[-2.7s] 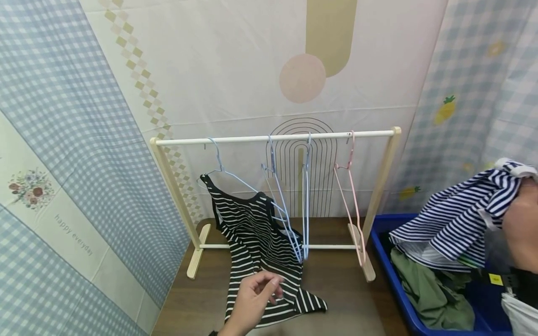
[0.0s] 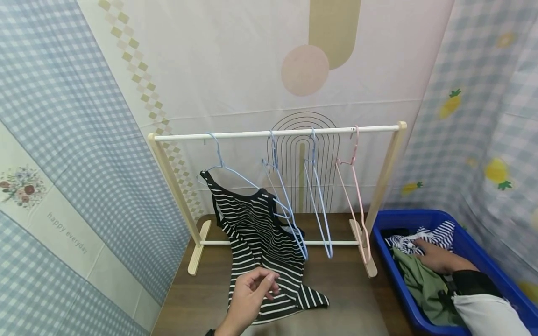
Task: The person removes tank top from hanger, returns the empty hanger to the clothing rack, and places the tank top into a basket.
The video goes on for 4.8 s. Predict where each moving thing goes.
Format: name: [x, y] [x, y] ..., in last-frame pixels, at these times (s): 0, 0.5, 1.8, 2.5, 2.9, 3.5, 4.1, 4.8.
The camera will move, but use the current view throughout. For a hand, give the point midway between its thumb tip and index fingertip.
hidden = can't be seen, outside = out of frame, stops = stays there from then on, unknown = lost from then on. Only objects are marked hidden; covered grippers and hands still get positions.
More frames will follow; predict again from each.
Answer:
navy and white striped garment: [423, 240] hidden [435, 248] stops
left hand: [278, 276] [276, 274] [280, 273] [259, 229] [240, 184] [244, 175] [243, 176] [240, 171]

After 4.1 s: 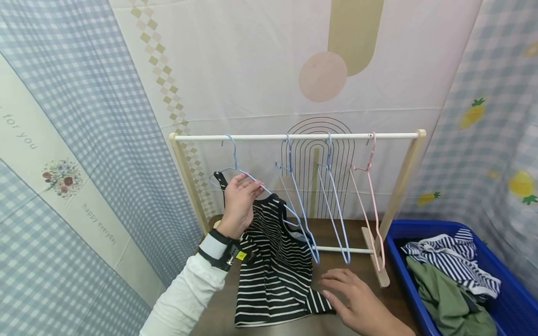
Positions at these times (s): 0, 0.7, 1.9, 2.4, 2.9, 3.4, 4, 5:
black tank top with white stripes: [272, 254] [269, 251] [256, 267] stops
light blue hanger: [261, 189] [260, 185] [245, 217] [244, 219] stops
left hand: [257, 178] [255, 172] [252, 215] [252, 219] [253, 222] [254, 224] [255, 223] [253, 217]
right hand: [323, 288] [323, 290] [316, 295] [293, 296] [272, 278] [273, 267] [276, 269] [292, 287]

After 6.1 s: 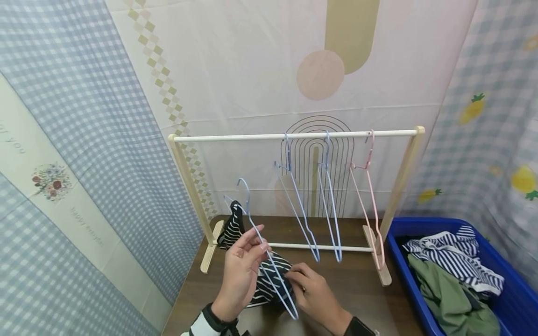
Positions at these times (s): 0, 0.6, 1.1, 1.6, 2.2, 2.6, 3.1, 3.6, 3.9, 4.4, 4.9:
black tank top with white stripes: [267, 274] [269, 278] [270, 278] [242, 243] [246, 244] [246, 246] [245, 247] [247, 248] [250, 247] [256, 250] [260, 253]
light blue hanger: [261, 245] [265, 250] [267, 252] [269, 255] [272, 256] [273, 258] [272, 259] [269, 258] [268, 258] [266, 257] [262, 253]
left hand: [267, 234] [273, 240] [274, 242] [278, 253] [283, 262] [283, 263] [282, 266] [278, 270] [277, 272] [272, 274] [268, 270]
right hand: [290, 277] [290, 278] [289, 275] [271, 250] [262, 222] [264, 222] [263, 218] [266, 212] [269, 210] [273, 204] [274, 222]

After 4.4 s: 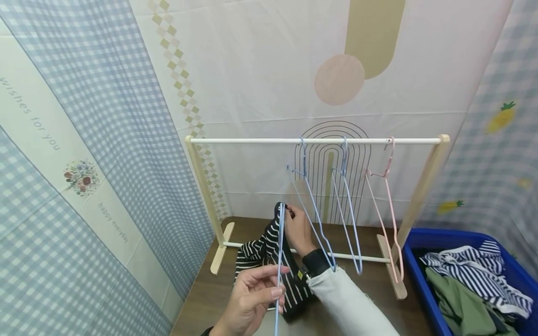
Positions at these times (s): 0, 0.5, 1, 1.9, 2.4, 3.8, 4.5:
black tank top with white stripes: [267, 254] [271, 258] [269, 262] [276, 278] [271, 279] [267, 279] [266, 279]
light blue hanger: [280, 263] [276, 259] [277, 257] [273, 252] [262, 236] [256, 198] [253, 200]
left hand: [285, 281] [281, 276] [283, 273] [279, 262] [271, 235] [263, 186] [259, 189]
right hand: [285, 209] [286, 226] [287, 266] [291, 284] stops

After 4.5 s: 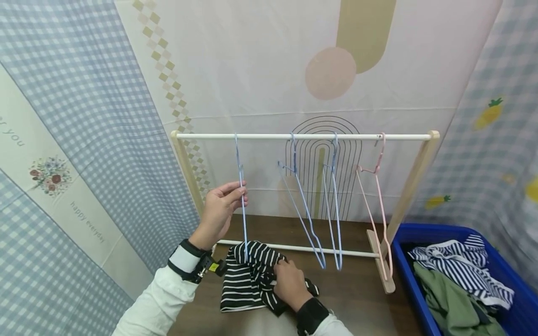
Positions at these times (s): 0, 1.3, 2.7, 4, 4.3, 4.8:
black tank top with white stripes: [257, 276] [263, 277] [266, 278] [284, 285] [292, 286] [315, 286]
left hand: [249, 187] [254, 265] [261, 273] [258, 277] stops
right hand: [279, 278] [281, 281] [283, 287] [316, 290] [325, 288] [346, 276]

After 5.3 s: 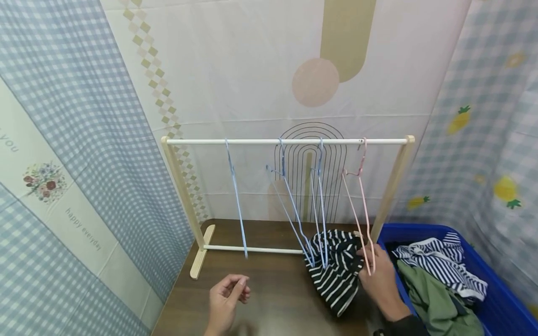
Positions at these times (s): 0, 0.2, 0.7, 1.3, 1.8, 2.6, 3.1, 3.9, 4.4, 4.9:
black tank top with white stripes: [335, 268] [346, 261] [369, 244] [394, 235] [420, 219] [461, 209] [453, 228] [424, 251] [422, 252] [414, 252]
left hand: [249, 280] [248, 280] [246, 282] [242, 283] [241, 285] [237, 286] [237, 286] [234, 287] stops
right hand: [364, 257] [376, 250] [405, 236] [439, 220] [470, 201] [510, 192] [487, 210] [439, 247] [428, 251] [405, 263]

